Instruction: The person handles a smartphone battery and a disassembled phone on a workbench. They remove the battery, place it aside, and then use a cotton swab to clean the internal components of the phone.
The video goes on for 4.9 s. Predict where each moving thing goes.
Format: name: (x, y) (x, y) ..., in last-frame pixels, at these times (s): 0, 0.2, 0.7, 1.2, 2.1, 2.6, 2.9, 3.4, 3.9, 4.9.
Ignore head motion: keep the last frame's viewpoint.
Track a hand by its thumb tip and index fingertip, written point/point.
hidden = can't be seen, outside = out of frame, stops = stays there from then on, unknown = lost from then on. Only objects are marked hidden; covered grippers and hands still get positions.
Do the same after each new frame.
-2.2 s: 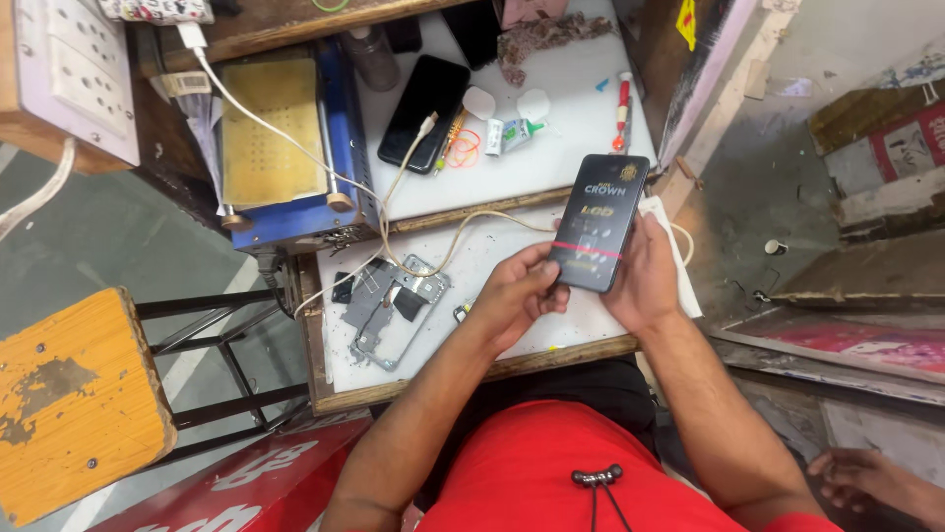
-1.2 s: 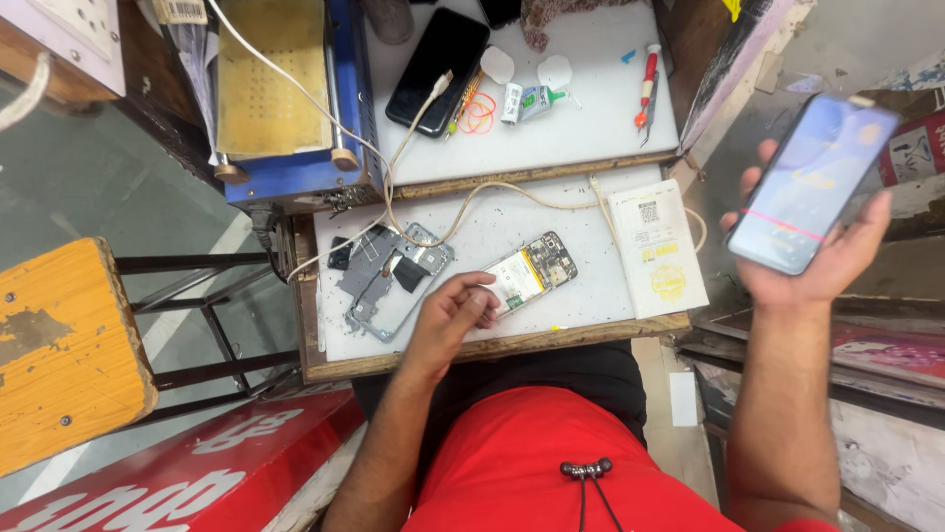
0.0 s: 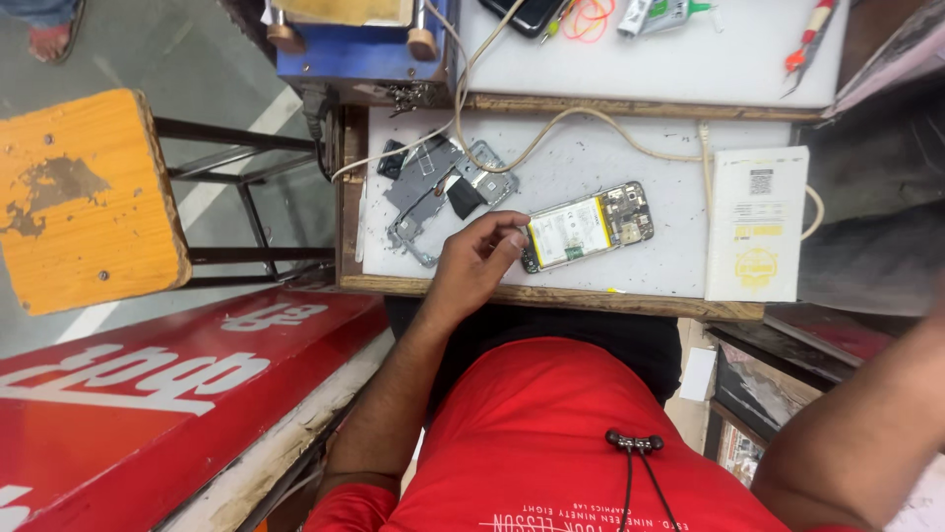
white packet with QR code and yellow print: (758, 222) (758, 222) (757, 215) (805, 8) (784, 27) stops
disassembled phone body with circuit board: (588, 226) (588, 226) (588, 226) (588, 226) (595, 223) (609, 229) (596, 236) stops
grey phone midframe: (452, 204) (452, 204) (452, 204) (452, 204) (452, 204) (452, 204) (452, 204) (451, 210) (479, 252) (591, 203)
white phone battery with yellow edges: (570, 232) (570, 232) (570, 232) (570, 232) (577, 227) (595, 232) (585, 239) stops
left hand: (518, 243)/(524, 222) (539, 258)/(535, 222) (565, 268)/(575, 220) (515, 237)/(515, 205) (549, 260)/(557, 213) (578, 267)/(601, 223) (540, 244)/(530, 199) (459, 258)/(435, 200) (474, 292)/(452, 224) (521, 240)/(544, 205)
right hand: outside (811, 206)/(818, 181) (705, 258)/(736, 209) (768, 109)/(748, 54) (732, 227)/(720, 214) (687, 242)/(684, 219) (688, 238)/(687, 214) (689, 244)/(692, 217) (691, 242)/(689, 223) (591, 209)/(611, 161)

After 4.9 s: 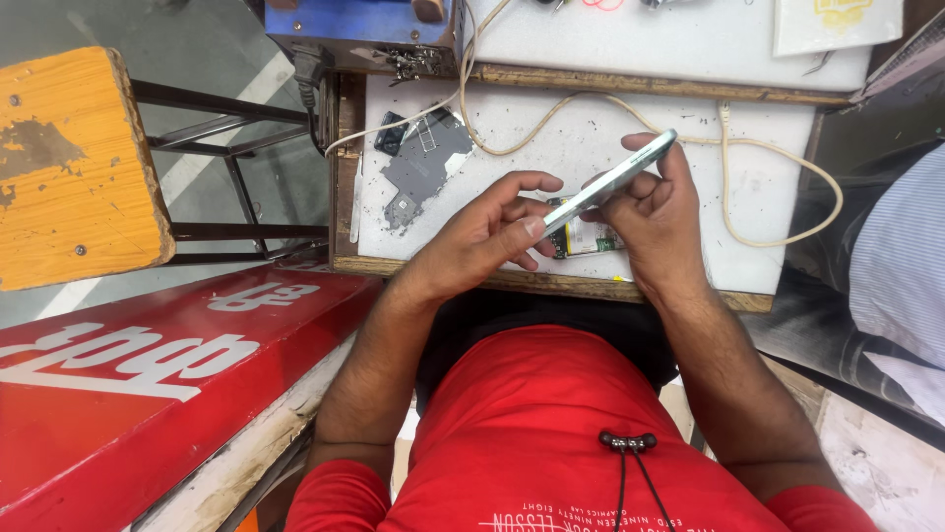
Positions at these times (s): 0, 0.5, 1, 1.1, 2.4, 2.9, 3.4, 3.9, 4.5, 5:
disassembled phone body with circuit board: (598, 231) (598, 231) (598, 231) (598, 231) (598, 231) (629, 218) (573, 228) stops
grey phone midframe: (605, 186) (579, 166) (582, 161) (596, 159) (625, 184) (658, 124) (593, 143) (597, 132) stops
small black camera lens cover: (390, 133) (390, 133) (390, 133) (390, 133) (390, 133) (390, 133) (390, 133) (390, 133) (387, 133) (431, 167)
white phone battery with yellow edges: (589, 233) (589, 233) (589, 233) (589, 233) (589, 233) (618, 219) (559, 227) stops
left hand: (535, 224)/(557, 187) (472, 169)/(505, 147) (520, 232)/(523, 216) (548, 239)/(549, 219) (550, 201)/(539, 188) (596, 260)/(611, 207) (536, 249)/(533, 210) (378, 180)/(364, 165) (394, 152)/(369, 124) (425, 179)/(418, 151)
right hand: (606, 193)/(629, 142) (652, 180)/(648, 154) (654, 182)/(653, 155) (663, 183)/(665, 160) (682, 187)/(686, 171) (694, 151)/(722, 122) (640, 165)/(671, 103) (740, 172)/(748, 149) (714, 250)/(712, 245) (716, 241)/(707, 245)

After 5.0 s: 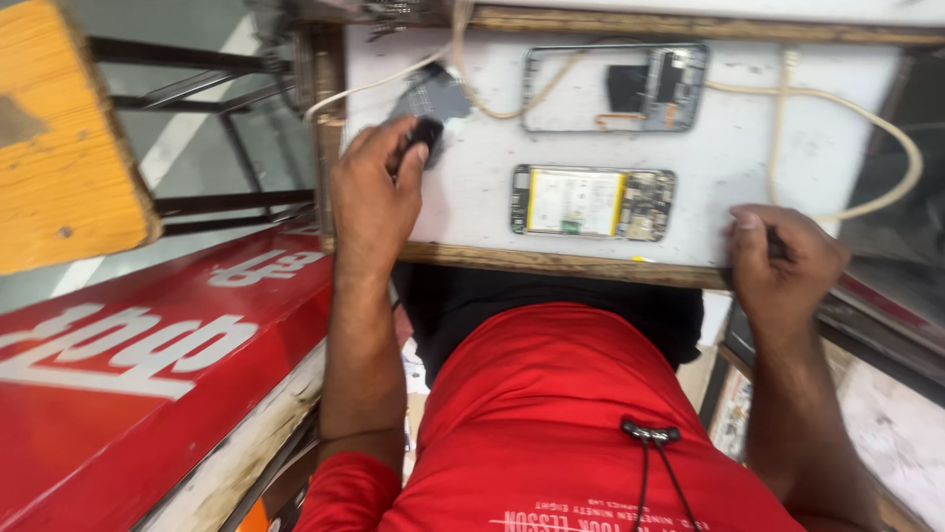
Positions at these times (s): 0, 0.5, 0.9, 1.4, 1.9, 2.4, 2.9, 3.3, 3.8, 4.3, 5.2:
small black camera lens cover: (422, 139) (476, 164) (476, 164) (476, 164) (476, 164) (476, 164) (476, 164) (476, 164) (476, 164) (476, 164) (450, 178)
left hand: (420, 150)/(410, 118) (557, 155)/(561, 127) (593, 152)/(602, 119) (563, 232)/(575, 210) (602, 247)/(621, 226) (600, 239)/(624, 215) (617, 250)/(630, 219) (539, 195)/(538, 170) (510, 184)/(502, 151) (549, 204)/(537, 149) (460, 203)/(431, 166)
right hand: (752, 212)/(741, 216) (750, 164)/(746, 158) (700, 155)/(713, 127) (654, 238)/(659, 209) (641, 247)/(644, 224) (655, 234)/(662, 206) (665, 231)/(672, 203) (688, 222)/(687, 207) (675, 220)/(678, 202) (638, 231)/(643, 196) (622, 278)/(635, 222)

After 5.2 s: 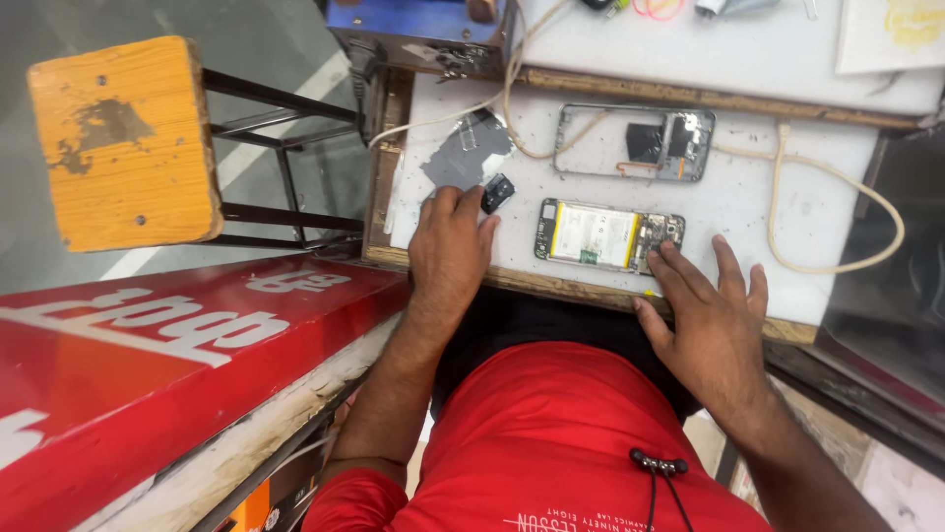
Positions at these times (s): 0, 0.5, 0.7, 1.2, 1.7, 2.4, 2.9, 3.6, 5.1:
disassembled phone body with circuit board: (610, 238) (610, 238) (610, 238) (610, 238) (632, 229) (653, 244) (689, 239) (702, 236) (645, 214)
small black camera lens cover: (496, 192) (457, 175) (425, 168) (429, 137) stops
white phone battery with yellow edges: (594, 236) (594, 236) (594, 236) (594, 236) (619, 228) (639, 245) hidden hidden (633, 242)
left hand: (497, 223)/(476, 189) (441, 184)/(437, 174) (407, 178)/(405, 166) (434, 156)/(424, 137) (597, 268)/(617, 217) (629, 252)/(626, 231) (665, 265)/(659, 246) (643, 278)/(654, 245) (621, 228)/(636, 206)
right hand: (639, 306)/(653, 256) (652, 306)/(663, 257) (666, 291)/(681, 245) (671, 285)/(690, 221) (676, 283)/(711, 220) (702, 259)/(718, 224) (696, 252)/(706, 222) (715, 242)/(720, 214) (679, 307)/(673, 282)

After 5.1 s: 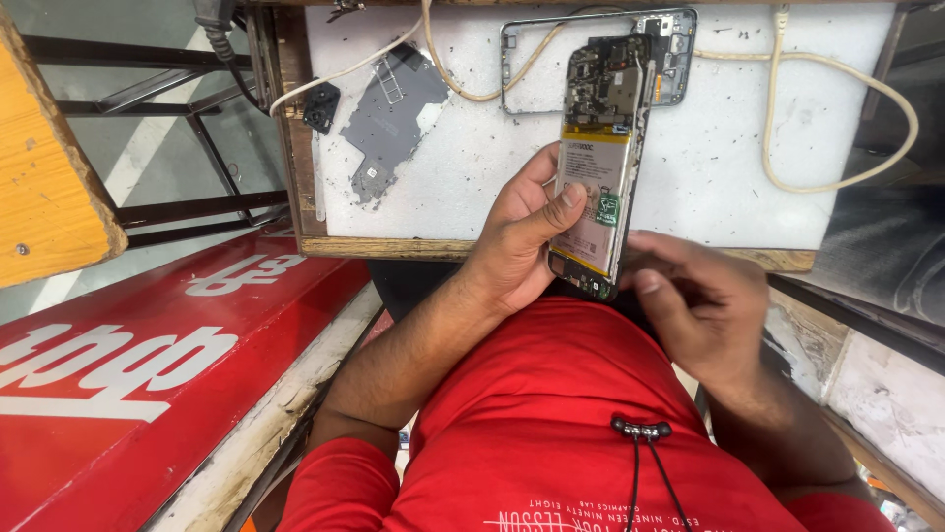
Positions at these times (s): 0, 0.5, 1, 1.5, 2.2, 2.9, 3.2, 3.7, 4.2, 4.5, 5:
disassembled phone body with circuit board: (601, 167) (625, 186) (641, 220) (651, 242) (651, 231) (687, 245) (676, 264) (700, 265) (656, 209) (613, 181) (604, 177)
white phone battery with yellow edges: (591, 202) (610, 224) (619, 246) hidden hidden hidden hidden hidden hidden (594, 186) (583, 177)
left hand: (574, 189)/(591, 152) (596, 215)/(596, 163) (605, 251)/(606, 195) (645, 264)/(645, 213) (647, 243)/(641, 212) (635, 236)/(652, 220) (648, 247)/(657, 231) (620, 296)/(612, 263) (595, 231)/(588, 207) (571, 181)/(562, 145) (583, 221)/(579, 189)
right hand: (651, 269)/(641, 241) (672, 225)/(662, 207) (754, 215)/(734, 185) (676, 251)/(686, 222) (664, 234)/(679, 210) (708, 262)/(716, 222) (687, 276)/(691, 247) (776, 264)/(771, 242) (663, 212)/(676, 197) (658, 178)/(667, 149) (664, 212)/(669, 179)

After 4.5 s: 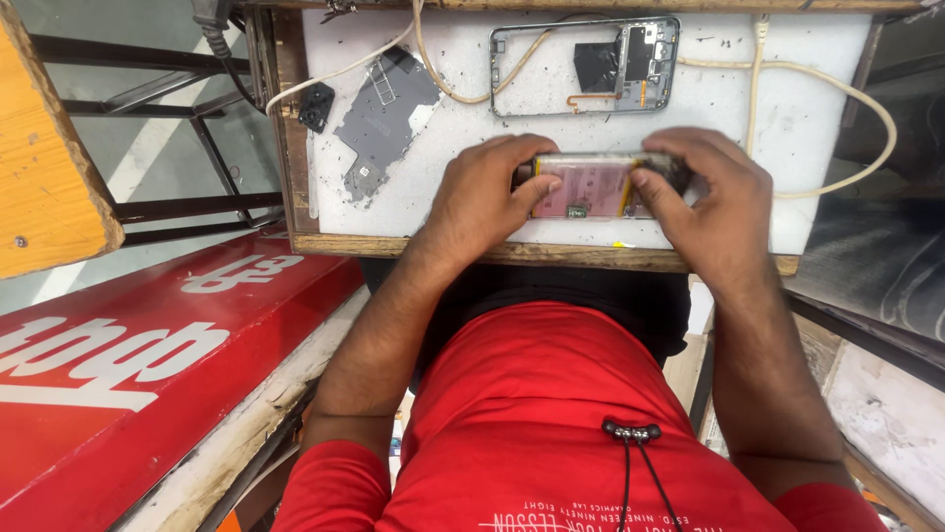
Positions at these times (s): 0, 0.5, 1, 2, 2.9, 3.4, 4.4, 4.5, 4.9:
disassembled phone body with circuit board: (601, 185) (595, 176) (601, 173) (667, 161) (622, 227) (639, 186) (709, 175) stops
white phone battery with yellow edges: (582, 189) (571, 181) (580, 159) (463, 195) stops
left hand: (560, 184)/(551, 149) (572, 223)/(568, 191) (567, 191)/(564, 189) (603, 230)/(599, 167) (617, 220)/(619, 207) (547, 13)/outside unknown
right hand: (644, 182)/(653, 153) (651, 215)/(656, 183) (648, 209)/(650, 184) (713, 202)/(793, 144) (654, 224)/(647, 160) (591, 160)/(592, 131) (709, 195)/(712, 176) (758, 222)/(822, 187) outside

